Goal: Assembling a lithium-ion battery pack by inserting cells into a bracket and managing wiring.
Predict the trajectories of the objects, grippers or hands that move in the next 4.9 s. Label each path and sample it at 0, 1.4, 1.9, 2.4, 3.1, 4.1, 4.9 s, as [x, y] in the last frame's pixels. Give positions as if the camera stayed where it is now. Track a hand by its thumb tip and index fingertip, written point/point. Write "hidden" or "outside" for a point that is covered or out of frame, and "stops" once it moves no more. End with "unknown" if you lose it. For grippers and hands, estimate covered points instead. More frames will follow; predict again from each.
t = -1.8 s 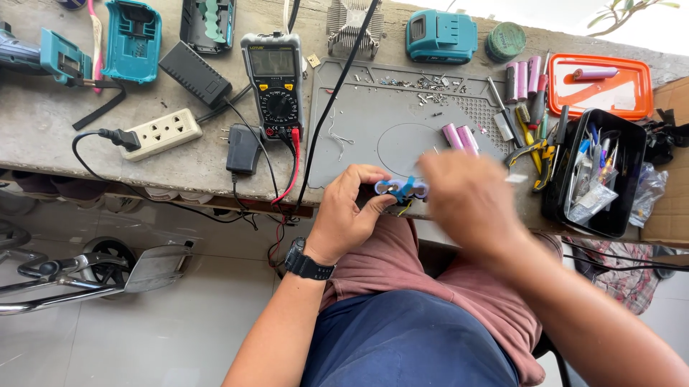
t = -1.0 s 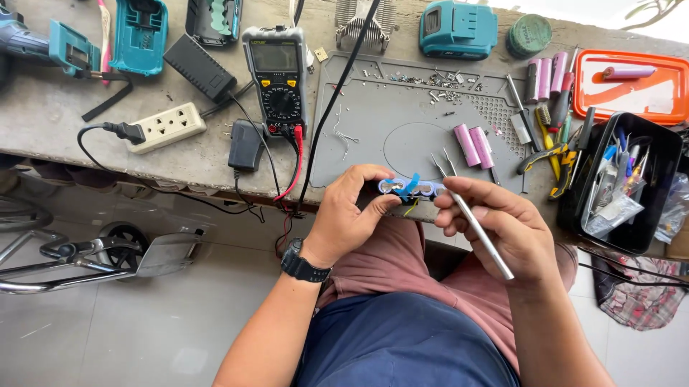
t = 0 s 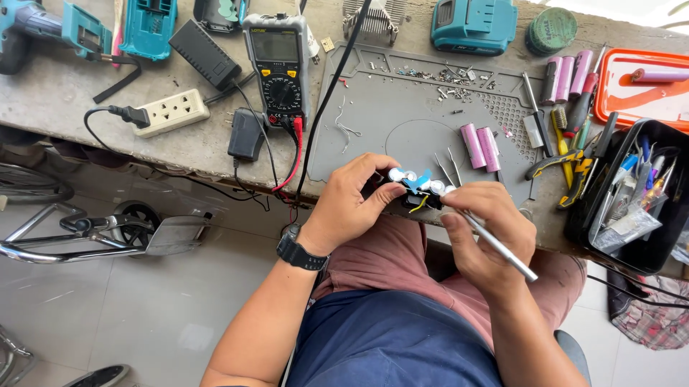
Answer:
lavender battery cell pack: [418, 187] [407, 195] [407, 195] [408, 195] [406, 202] stops
silver craft knife: [492, 240] [462, 235] [460, 233] [464, 218] [480, 233] [464, 230] [476, 227]
blue tape piece: [418, 182] [414, 191] [412, 193] [412, 195] [413, 199] [406, 207] [412, 203]
left hand: [404, 186]/[402, 170] [400, 199]/[393, 183] [400, 200]/[394, 183] [400, 199]/[395, 181] [399, 208]/[393, 189] stops
right hand: [441, 208]/[448, 199] [419, 198]/[423, 201] [417, 201]/[422, 202] [420, 197]/[430, 197] [425, 205]/[434, 208] [416, 204]/[422, 210] [421, 206]/[433, 209]

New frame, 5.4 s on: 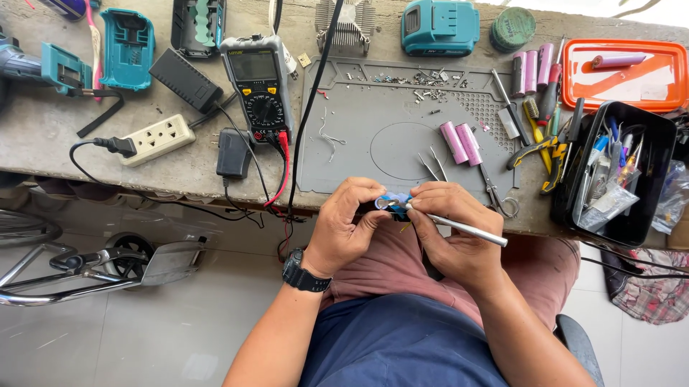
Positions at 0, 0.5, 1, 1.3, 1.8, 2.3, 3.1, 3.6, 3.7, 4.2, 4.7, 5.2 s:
lavender battery cell pack: [396, 203] [403, 204] [408, 196] [409, 200] [417, 200] stops
silver craft knife: [455, 224] [476, 218] [540, 123] [482, 134] stops
small metal scissors: [491, 190] [491, 190] [491, 190] [491, 190] [497, 198] [506, 203] [421, 243] [415, 239] stops
blue tape piece: [398, 207] [406, 204] [405, 192] [406, 195] [413, 197] stops
right hand: [408, 206]/[413, 210] [428, 188]/[433, 191] [520, 153]/[535, 146] [511, 154]/[521, 147] [497, 218]/[496, 190] [511, 220]/[516, 182] [432, 265]/[417, 236] [429, 259]/[412, 234] [428, 260]/[411, 235] [423, 255]/[409, 229] [432, 258]/[415, 231] [421, 266]/[410, 234]

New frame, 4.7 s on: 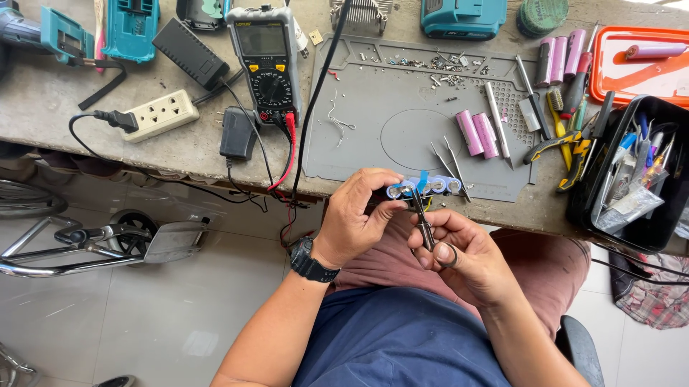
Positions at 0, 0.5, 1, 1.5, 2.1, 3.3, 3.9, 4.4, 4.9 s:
small metal scissors: [424, 227] [421, 230] [418, 227] [416, 235] [416, 235] [418, 232] [417, 232] [436, 224] [458, 224]
right hand: [437, 250]/[421, 221] [425, 258]/[415, 224] [416, 250]/[413, 217] [411, 253]/[415, 215] [412, 257]/[415, 222] [420, 248]/[424, 220] [409, 251]/[414, 221] [444, 245]/[442, 207] [453, 239]/[445, 202]

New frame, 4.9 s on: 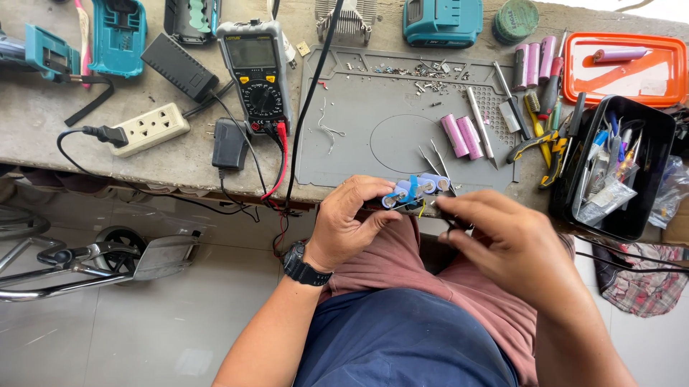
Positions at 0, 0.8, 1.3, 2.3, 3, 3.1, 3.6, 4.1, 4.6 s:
lavender battery cell pack: [415, 191] [417, 185] [411, 188] [405, 180] [391, 165] [390, 163] [394, 168] [399, 168] [394, 160]
small metal scissors: [452, 221] [514, 189] [569, 206] stops
blue tape piece: [411, 187] [414, 181] [415, 185] [419, 130] stops
left hand: [400, 214]/[390, 192] [405, 206]/[391, 184] [403, 202]/[398, 181] [395, 198]/[387, 181] [396, 209]/[399, 189] [395, 210]/[401, 186] [407, 185]/[401, 146] [408, 173]/[403, 151] [404, 157]/[404, 137]
right hand: [447, 238]/[438, 202] [495, 213]/[500, 203] [439, 199]/[444, 172] [450, 143]/[446, 132] [399, 199]/[412, 164] [400, 193]/[415, 158] [412, 180]/[420, 140] [457, 179]/[457, 166] [431, 165]/[429, 149]

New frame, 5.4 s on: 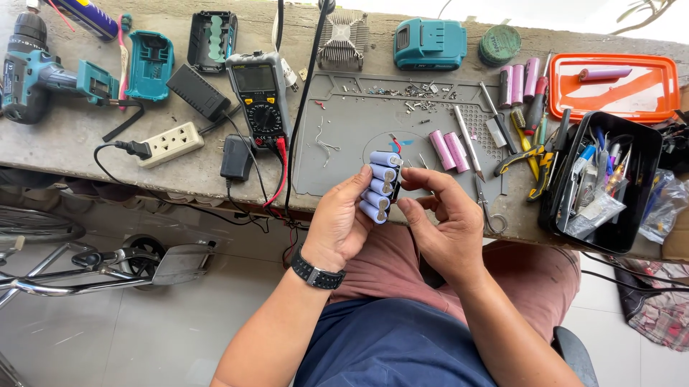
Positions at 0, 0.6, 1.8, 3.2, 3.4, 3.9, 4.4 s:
lavender battery cell pack: [381, 187] [382, 182] [384, 180] [382, 169] [382, 170] [383, 182] [387, 184]
silver craft knife: [467, 141] [467, 141] [467, 141] [467, 128] [465, 131] [470, 140] [467, 167]
left hand: [373, 165]/[380, 175] [370, 163]/[378, 171] [391, 195]/[376, 157] [380, 179]/[367, 161] [379, 179]/[365, 160] [364, 188]/[373, 169] [373, 186]/[391, 157]
right hand: [400, 196]/[410, 170] [402, 195]/[411, 168] [396, 182]/[386, 153] [472, 161]/[469, 145] [477, 155]/[474, 135] [457, 169]/[462, 154] [452, 179]/[457, 169]

